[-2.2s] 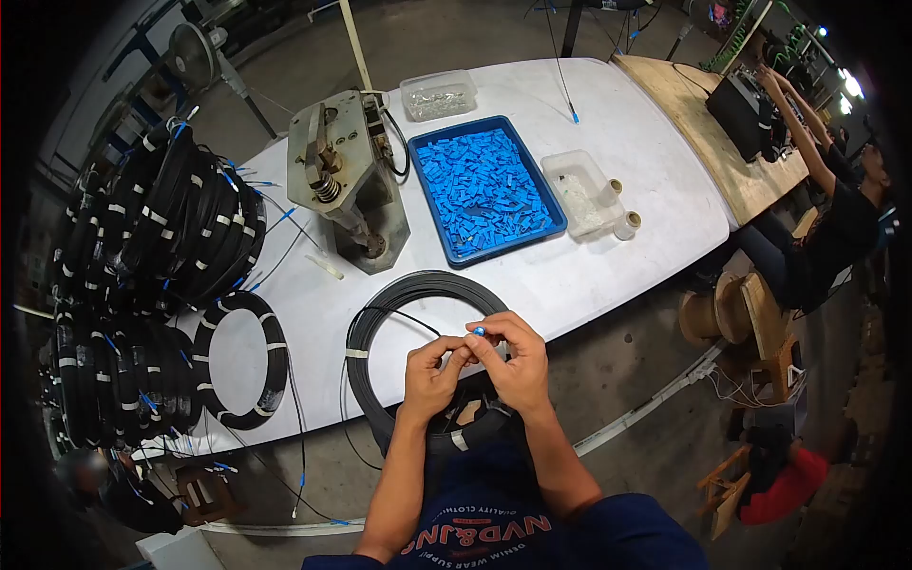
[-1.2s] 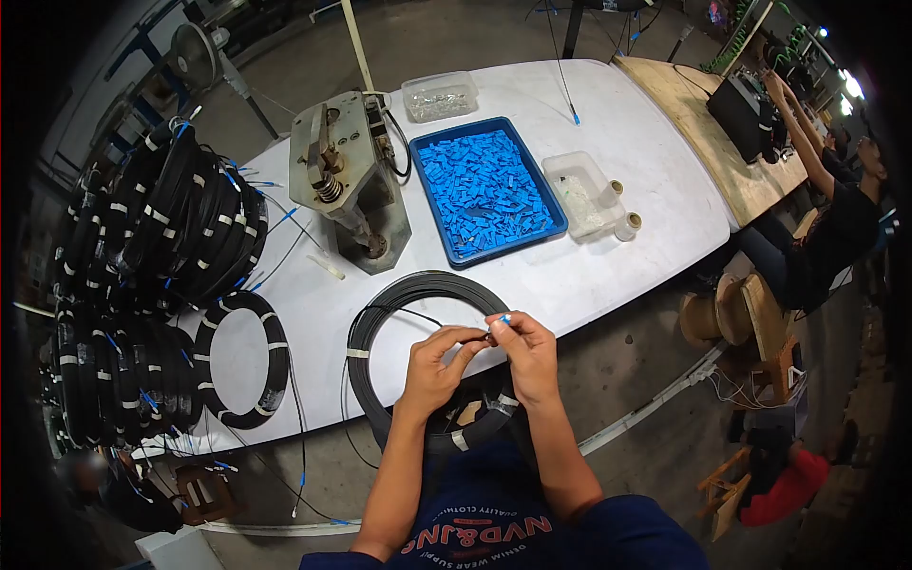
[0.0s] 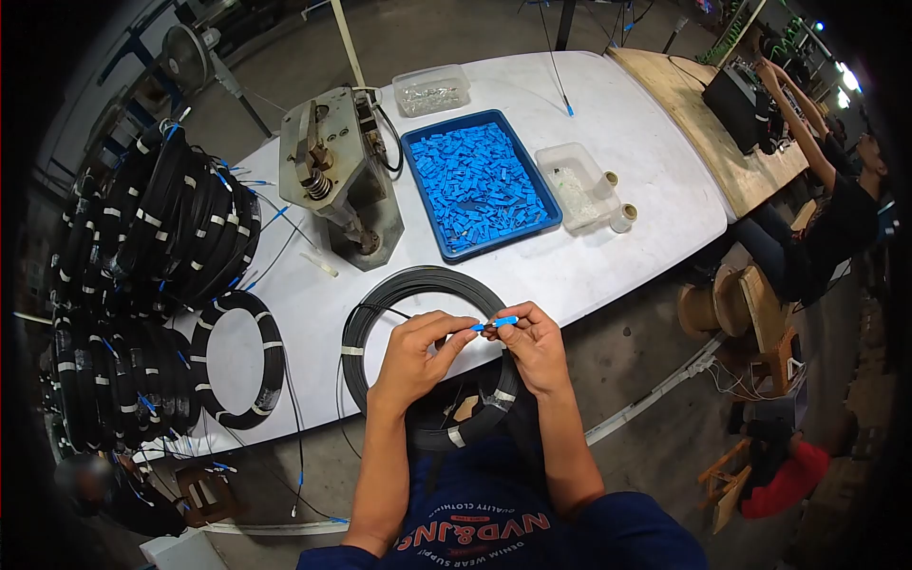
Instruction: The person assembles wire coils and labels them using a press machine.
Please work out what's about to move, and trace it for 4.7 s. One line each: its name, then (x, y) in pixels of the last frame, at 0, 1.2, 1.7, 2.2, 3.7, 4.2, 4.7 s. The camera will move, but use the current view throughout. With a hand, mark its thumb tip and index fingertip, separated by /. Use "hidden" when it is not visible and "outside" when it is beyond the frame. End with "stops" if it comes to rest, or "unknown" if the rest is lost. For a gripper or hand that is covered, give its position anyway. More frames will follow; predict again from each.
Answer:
black cable coil with blue connectors: (430, 355) (430, 355) (430, 355) (430, 354) (428, 355) (430, 355) (435, 335)
left hand: (472, 336)/(472, 323) (483, 331)/(480, 316) (484, 332)/(481, 317) (472, 329)/(471, 318) (479, 328)/(479, 321) (487, 329)/(486, 314) (498, 308)/(494, 296)
right hand: (500, 327)/(498, 314) (502, 325)/(501, 308) (500, 325)/(498, 310) (501, 326)/(497, 312) (499, 325)/(499, 314) (491, 329)/(500, 300) (502, 302)/(512, 281)

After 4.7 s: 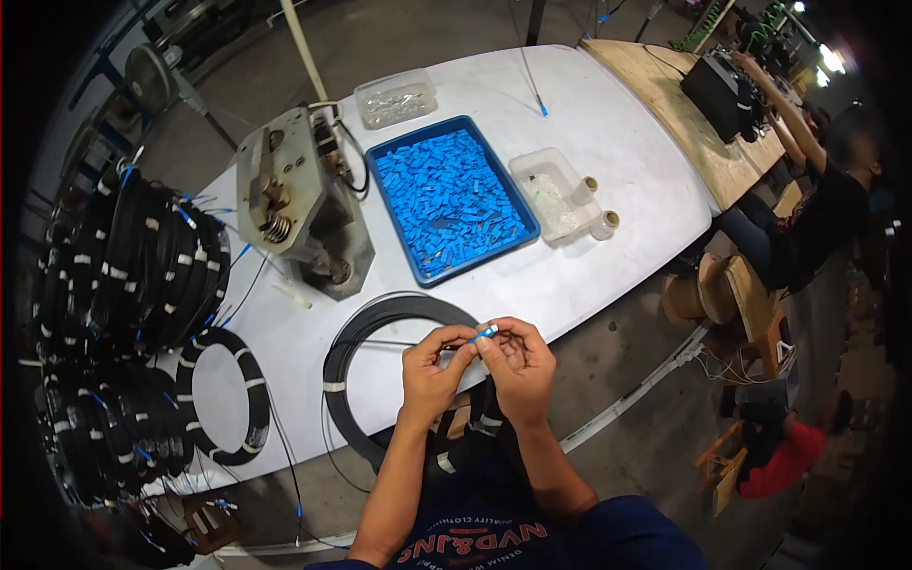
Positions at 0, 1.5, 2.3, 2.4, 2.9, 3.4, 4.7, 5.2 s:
black cable coil with blue connectors: (413, 382) (505, 278) (501, 280) (500, 280) (498, 283) (492, 291) (489, 291) (492, 280)
small translucent dust cap: hidden hidden hidden hidden hidden (560, 206) (547, 217) (535, 209)
left hand: (476, 347)/(471, 334) (541, 244)/(541, 233) (539, 240)/(539, 230) (539, 239)/(538, 229) (540, 237)/(539, 227) (533, 239)/(532, 230) (530, 240)/(532, 234) (528, 233)/(525, 226)
right hand: (480, 344)/(489, 320) (558, 243)/(557, 224) (553, 227)/(550, 225) (554, 229)/(550, 225) (553, 227)/(553, 222) (564, 212)/(567, 206) (554, 223)/(554, 215) (538, 221)/(542, 203)

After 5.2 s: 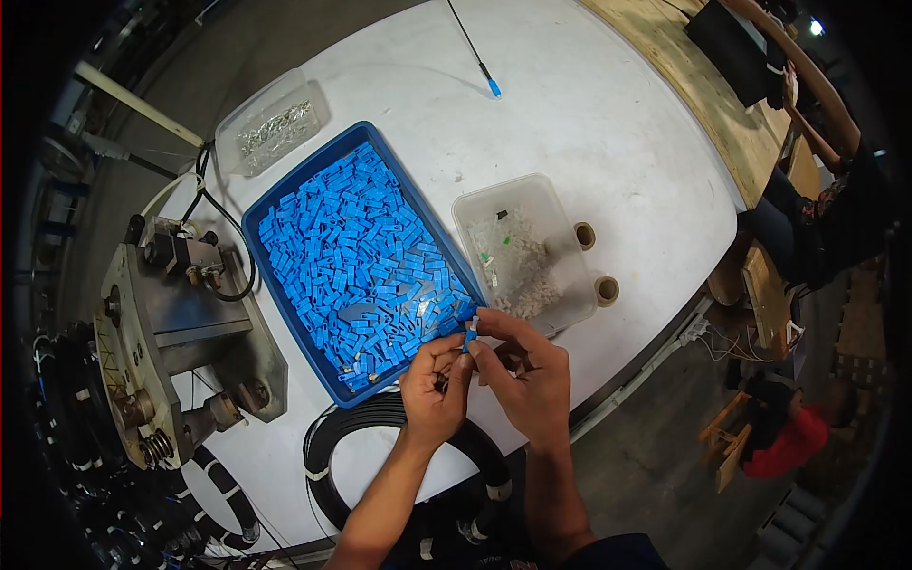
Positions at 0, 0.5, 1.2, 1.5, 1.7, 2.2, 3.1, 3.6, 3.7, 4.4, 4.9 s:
black cable coil with blue connectors: (408, 473) (404, 472) (400, 478) (391, 498) (393, 488) (397, 490) outside (269, 538) (267, 532) (245, 564) (250, 544)
left hand: (465, 357)/(461, 340) (467, 356)/(461, 346) (470, 362)/(462, 347) (483, 399)/(475, 381) (446, 449)/(430, 423) (337, 479)/(296, 458) unknown
right hand: (476, 349)/(485, 310) (478, 351)/(481, 314) (478, 354)/(480, 322) (490, 390)/(497, 357) (513, 408)/(516, 390) (445, 453)/(460, 423) (335, 539)/(336, 521) (361, 498)/(370, 462) (379, 506)/(397, 441) (309, 539)/(283, 522) (337, 531)/(312, 494)

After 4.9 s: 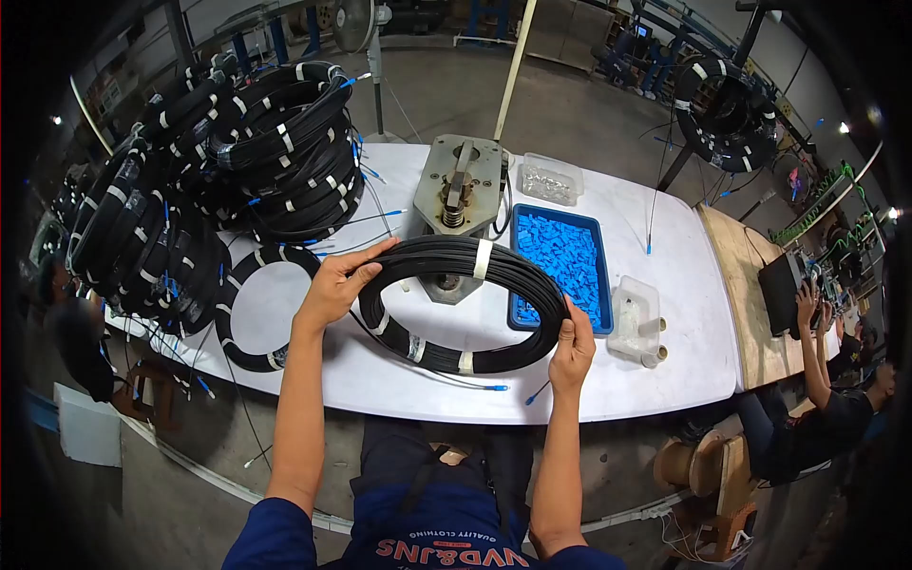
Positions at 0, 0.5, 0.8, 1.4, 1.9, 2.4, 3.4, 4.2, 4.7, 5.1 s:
black cable coil with blue connectors: (462, 304) (465, 309) (469, 312) (469, 312) (466, 318) (466, 324) (469, 310) (454, 362) (440, 357) (440, 357)
left hand: (380, 265)/(390, 240) (388, 259)/(394, 245) (384, 265)/(392, 252) (392, 276)/(394, 257) (396, 305)/(387, 292) (387, 318)/(382, 312) (401, 316)/(396, 309) (389, 349)/(384, 339) (378, 349)/(374, 350) (377, 350)/(374, 351)
right hand: (566, 318)/(566, 297) (572, 320)/(570, 302) (578, 319)/(569, 311) (579, 326)/(560, 313) (530, 339)/(550, 328) (532, 346)/(546, 334) (534, 333)/(548, 328) (501, 405)/(526, 408) (521, 390)/(516, 393) (506, 387)/(508, 394)

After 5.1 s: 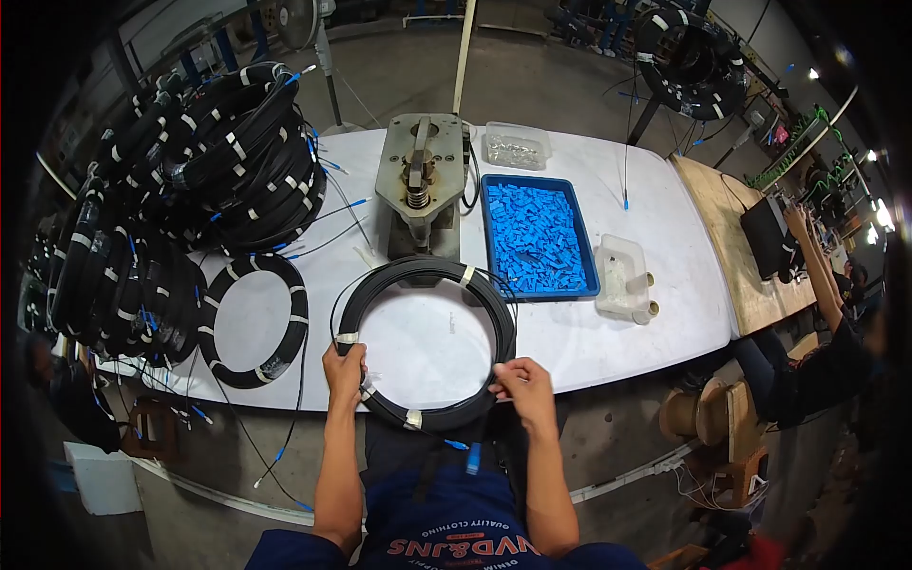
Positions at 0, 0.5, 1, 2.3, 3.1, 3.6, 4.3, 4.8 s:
black cable coil with blue connectors: (426, 343) (425, 339) (438, 317) (434, 377) stops
left hand: (362, 346)/(359, 347) (361, 345)/(357, 343) (382, 287)/(377, 272) (408, 307)/(406, 297) (413, 306)/(417, 291) (409, 317)/(408, 310) (407, 301)/(410, 295) (425, 302)/(436, 296)
right hand: (498, 365)/(501, 371) (472, 357)/(490, 359) (457, 375)/(473, 378) (450, 366)/(456, 359) (422, 389)/(429, 373) (454, 298)/(447, 284) (468, 277)/(472, 268) (440, 304)/(443, 276)

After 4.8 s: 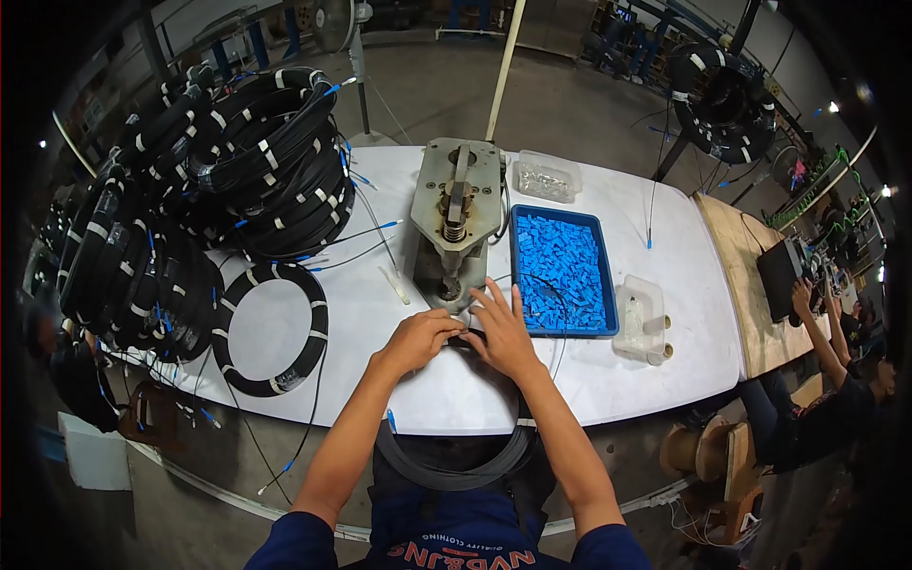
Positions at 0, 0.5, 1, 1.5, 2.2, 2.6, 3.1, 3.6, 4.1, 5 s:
left hand: (451, 334)/(462, 328) (442, 329)/(446, 323) (447, 335)/(449, 329) (442, 334)/(443, 326) (444, 334)/(448, 325) (443, 332)/(447, 326) (448, 326)/(448, 319) (442, 325)/(445, 321) stops
right hand: (465, 336)/(470, 309) (485, 323)/(492, 321) (456, 337)/(458, 329) (453, 334)/(458, 326) (457, 336)/(457, 327) (456, 338)/(457, 328) (456, 324)/(460, 321) (449, 318)/(461, 318) (447, 316)/(453, 316) (450, 328)/(450, 325)

